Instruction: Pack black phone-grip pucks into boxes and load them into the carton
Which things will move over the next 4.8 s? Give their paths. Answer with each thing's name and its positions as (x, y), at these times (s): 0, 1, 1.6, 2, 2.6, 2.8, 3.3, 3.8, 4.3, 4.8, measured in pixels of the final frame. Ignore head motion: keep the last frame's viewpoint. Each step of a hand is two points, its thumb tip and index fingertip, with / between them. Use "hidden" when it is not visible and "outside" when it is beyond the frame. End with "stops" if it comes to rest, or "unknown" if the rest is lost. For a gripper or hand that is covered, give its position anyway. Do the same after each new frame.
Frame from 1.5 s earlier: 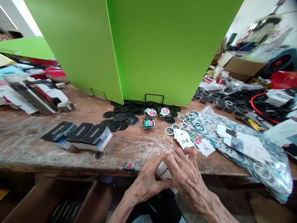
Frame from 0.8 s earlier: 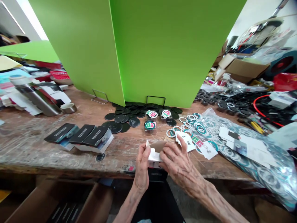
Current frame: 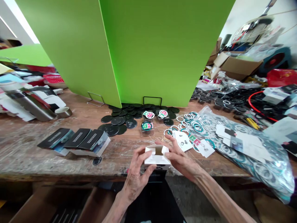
black and white product box: (157, 160) (156, 163) (147, 158) (129, 156) (129, 161) (130, 162) (137, 168) (151, 151) (159, 155) (159, 155)
wrapped phone-grip puck with sticker: (147, 127) (147, 127) (147, 127) (147, 127) (150, 132) (152, 145) (147, 164) (150, 151) (159, 155) (159, 155)
left hand: (151, 165)/(151, 154) (153, 167)/(152, 151) (141, 165)/(135, 147) (128, 165)/(117, 147) (124, 172)/(120, 148) (125, 174)/(123, 147) (136, 185)/(139, 152) (153, 163)/(140, 146) (146, 150)/(141, 134) (137, 127)/(135, 123)
right hand: (166, 154)/(165, 137) (161, 152)/(159, 151) (162, 154)/(158, 156) (146, 135)/(146, 124) (151, 137)/(149, 130) (154, 153)/(149, 142) (150, 172)/(144, 158) (153, 157)/(148, 160) (184, 143)/(186, 136) (185, 140)/(185, 138)

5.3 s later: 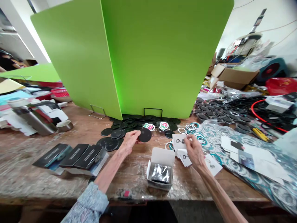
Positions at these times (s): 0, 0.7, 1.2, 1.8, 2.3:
black and white product box: (160, 172) (160, 174) (159, 173) (162, 174) (161, 178)
flat black disc: (145, 135) (158, 161) hidden hidden hidden
small white instruction card: (180, 141) (159, 158) hidden hidden hidden
left hand: (140, 131)/(142, 134) (155, 173)/(154, 163) (156, 176)/(152, 164) (154, 177)/(152, 161) (156, 186)/(158, 173)
right hand: (183, 138)/(184, 141) (173, 167)/(166, 165) (165, 178)/(157, 171) (171, 174)/(170, 161) (170, 186)/(163, 171)

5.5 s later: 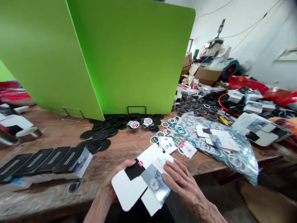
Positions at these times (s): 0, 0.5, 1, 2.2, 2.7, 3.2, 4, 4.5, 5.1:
black and white product box: (144, 178) (154, 167) (152, 182) hidden (135, 178) (134, 183) (143, 176) (145, 175) (132, 165)
left hand: (134, 158)/(141, 156) (146, 166)/(151, 160) (141, 164)/(143, 163) unknown
right hand: (174, 185)/(163, 177) (163, 164)/(160, 161) (173, 163)/(167, 156) unknown

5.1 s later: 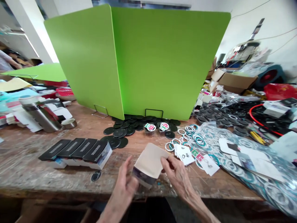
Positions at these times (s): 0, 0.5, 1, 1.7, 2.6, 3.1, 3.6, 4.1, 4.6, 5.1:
black and white product box: (148, 167) (139, 168) (139, 168) (146, 180) (150, 166) (161, 164) stops
wrapped phone-grip puck with sticker: (164, 128) (164, 128) (166, 131) (156, 177) (148, 168) (161, 165) (161, 165) (161, 165) (162, 165) (159, 165)
flat black disc: hidden hidden hidden hidden hidden hidden (131, 134) (155, 134) (171, 145) hidden
small white instruction card: (186, 155) (186, 155) (186, 155) (186, 155) (186, 155) (187, 157) (186, 152) (175, 136) (177, 139) hidden
left hand: (145, 174)/(134, 159) (135, 176)/(129, 157) (134, 180)/(131, 157) (144, 197)/(148, 163) (155, 181)/(147, 161) (129, 138)/(126, 132) (130, 133)/(129, 132) (153, 132)/(152, 132) (157, 156)/(154, 146) (156, 166)/(153, 156)
right hand: (161, 162)/(158, 168) (164, 134)/(161, 122) (165, 137)/(162, 127) (155, 193)/(152, 168) (162, 181)/(154, 171) (187, 158)/(190, 153) (190, 152)/(188, 151) (183, 136)/(181, 139) (178, 146)/(175, 144) (164, 166)/(161, 158)

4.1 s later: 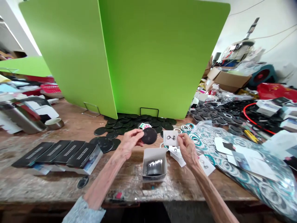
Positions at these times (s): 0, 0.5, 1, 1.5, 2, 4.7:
black and white product box: (154, 166) (155, 168) (156, 166) (157, 166) (157, 169) (102, 156)
flat black disc: (149, 136) (166, 148) hidden hidden hidden hidden
left hand: (146, 133)/(145, 134) (150, 161)/(147, 149) (149, 171)/(146, 159) (148, 171)/(148, 160) (149, 179)/(152, 167) unknown
right hand: (178, 137)/(176, 140) (172, 150)/(169, 147) (158, 171)/(154, 163) (163, 166)/(164, 153) (162, 179)/(158, 165) (247, 164)/(242, 165)

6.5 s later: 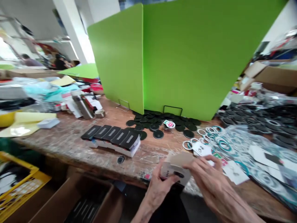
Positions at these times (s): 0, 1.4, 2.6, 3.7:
black and white product box: (176, 170) (174, 171) (158, 158) (158, 166)
wrapped phone-grip puck with sticker: (169, 125) (169, 125) (169, 125) (178, 157)
left hand: (180, 178)/(176, 168) (171, 178)/(166, 161) (157, 171)/(143, 149) (154, 178)/(154, 152)
right hand: (196, 173)/(183, 167) (183, 173)/(179, 171) (179, 153)/(171, 156) (179, 165)/(173, 146)

